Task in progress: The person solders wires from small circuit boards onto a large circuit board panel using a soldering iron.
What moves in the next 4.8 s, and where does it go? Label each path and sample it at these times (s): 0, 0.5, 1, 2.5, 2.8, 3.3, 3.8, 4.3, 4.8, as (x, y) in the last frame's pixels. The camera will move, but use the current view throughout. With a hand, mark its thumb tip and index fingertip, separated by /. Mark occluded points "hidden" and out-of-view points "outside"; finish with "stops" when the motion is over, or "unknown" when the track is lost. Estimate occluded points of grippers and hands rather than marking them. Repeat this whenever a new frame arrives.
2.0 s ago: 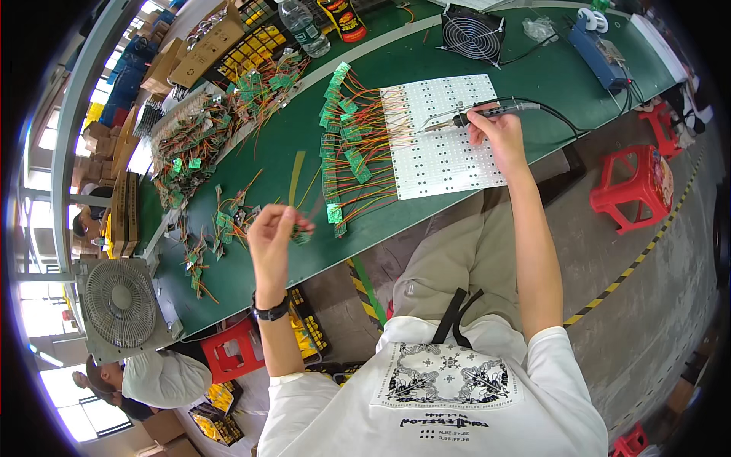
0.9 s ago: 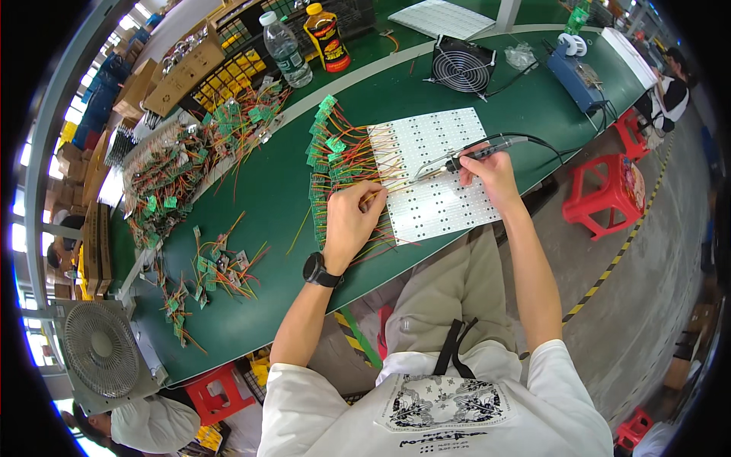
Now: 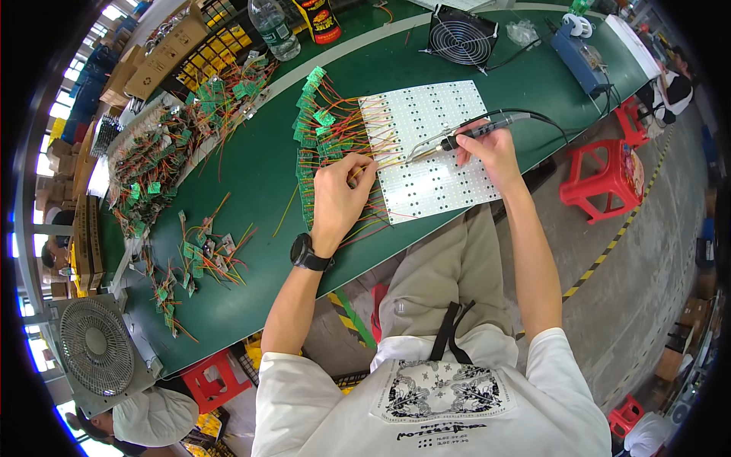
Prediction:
left hand: (372, 167)/(368, 165) (373, 167)/(368, 165) (391, 184)/(388, 172) (379, 184)/(381, 177) (379, 184)/(382, 177) (381, 184)/(381, 173) (229, 239)/(226, 227) (228, 232)/(218, 245) (212, 249)/(218, 236)

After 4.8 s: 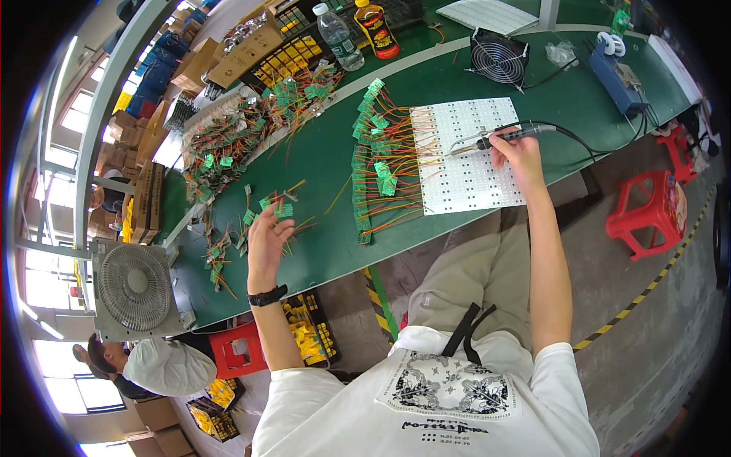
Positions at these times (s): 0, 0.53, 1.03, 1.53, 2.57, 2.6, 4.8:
soldering iron: (491, 142) (491, 141) (489, 144) (493, 142) (496, 142) (497, 143) (503, 161)
small green circuit board with wires: (283, 210) (293, 203) (275, 188) (301, 192) hidden hidden hidden
left hand: (270, 216)/(277, 207) (285, 208)/(295, 197) (265, 191)/(273, 182) (290, 182)/(302, 176) (428, 165)/(434, 160) (431, 168)/(436, 165) (429, 179)/(427, 179)
right hand: (493, 139)/(493, 137) (494, 138)/(492, 137) (491, 140)/(491, 139) (493, 139)/(493, 138) (497, 140)/(497, 138) (498, 140)/(497, 138) (506, 162)/(505, 154)

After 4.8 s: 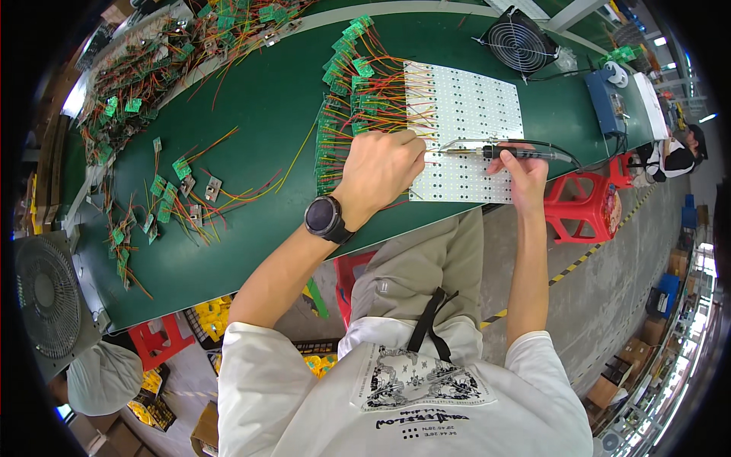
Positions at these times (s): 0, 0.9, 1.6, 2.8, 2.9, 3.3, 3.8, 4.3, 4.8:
small green circuit board with wires: (212, 189) (212, 189) (212, 189) (212, 189) (212, 189) (207, 189) (199, 190) (192, 191) (228, 213)
left hand: (416, 154)/(414, 154) (429, 167)/(427, 162) (421, 162)/(421, 159) (424, 162)/(422, 155) (426, 159)/(425, 150) (270, 172)/(274, 158) (213, 172)/(195, 183) (195, 199)/(191, 178) (201, 234)/(210, 207)

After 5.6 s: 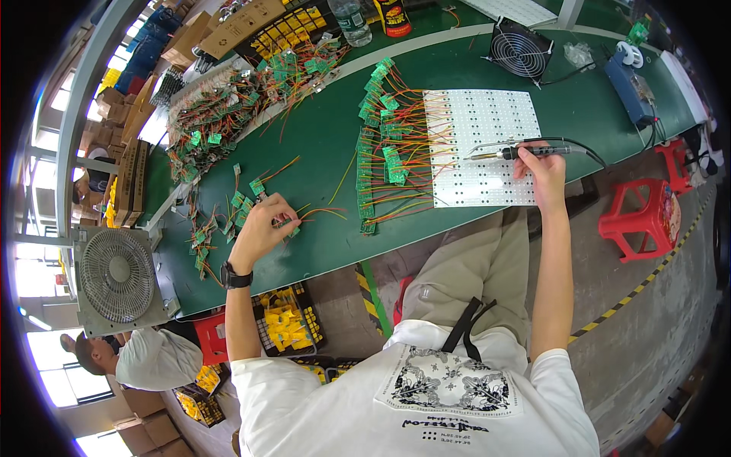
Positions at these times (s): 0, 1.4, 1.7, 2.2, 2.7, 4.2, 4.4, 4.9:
small green circuit board with wires: (291, 227) (347, 192) (374, 177) (399, 175) hidden hidden hidden hidden
left hand: (295, 224)/(293, 215) (330, 176)/(337, 169) (354, 159)/(354, 144) (390, 148)/(395, 154) (436, 174)/(437, 173) stops

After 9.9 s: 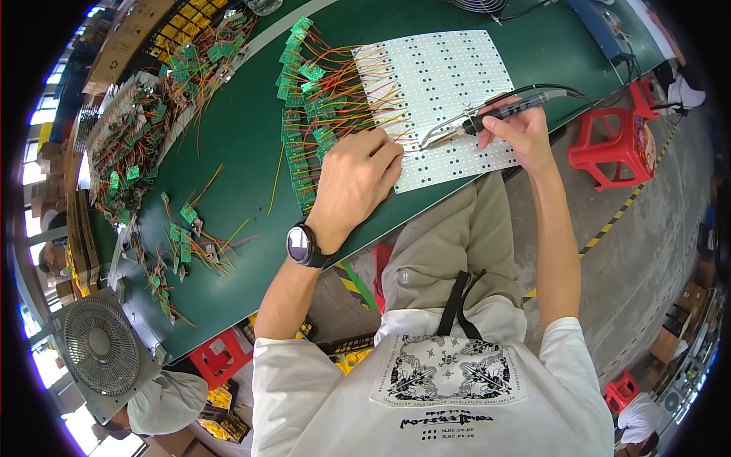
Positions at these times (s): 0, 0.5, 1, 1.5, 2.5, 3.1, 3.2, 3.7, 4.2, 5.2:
soldering iron: (482, 121) (488, 112) (484, 111) (477, 103) (478, 81) (481, 85) (483, 88) (499, 67) (492, 107) (487, 112)
small green circuit board with wires: (188, 213) (188, 213) (188, 213) (180, 210) (378, 205) hidden hidden hidden hidden hidden
right hand: (487, 121)/(484, 111) (492, 111)/(488, 103) (490, 108)/(487, 99) (484, 101)/(480, 96) (486, 78)/(480, 77) (484, 81)/(480, 79) (487, 85)/(485, 81) (511, 65)/(504, 63) (500, 106)/(493, 97) (490, 111)/(486, 101)

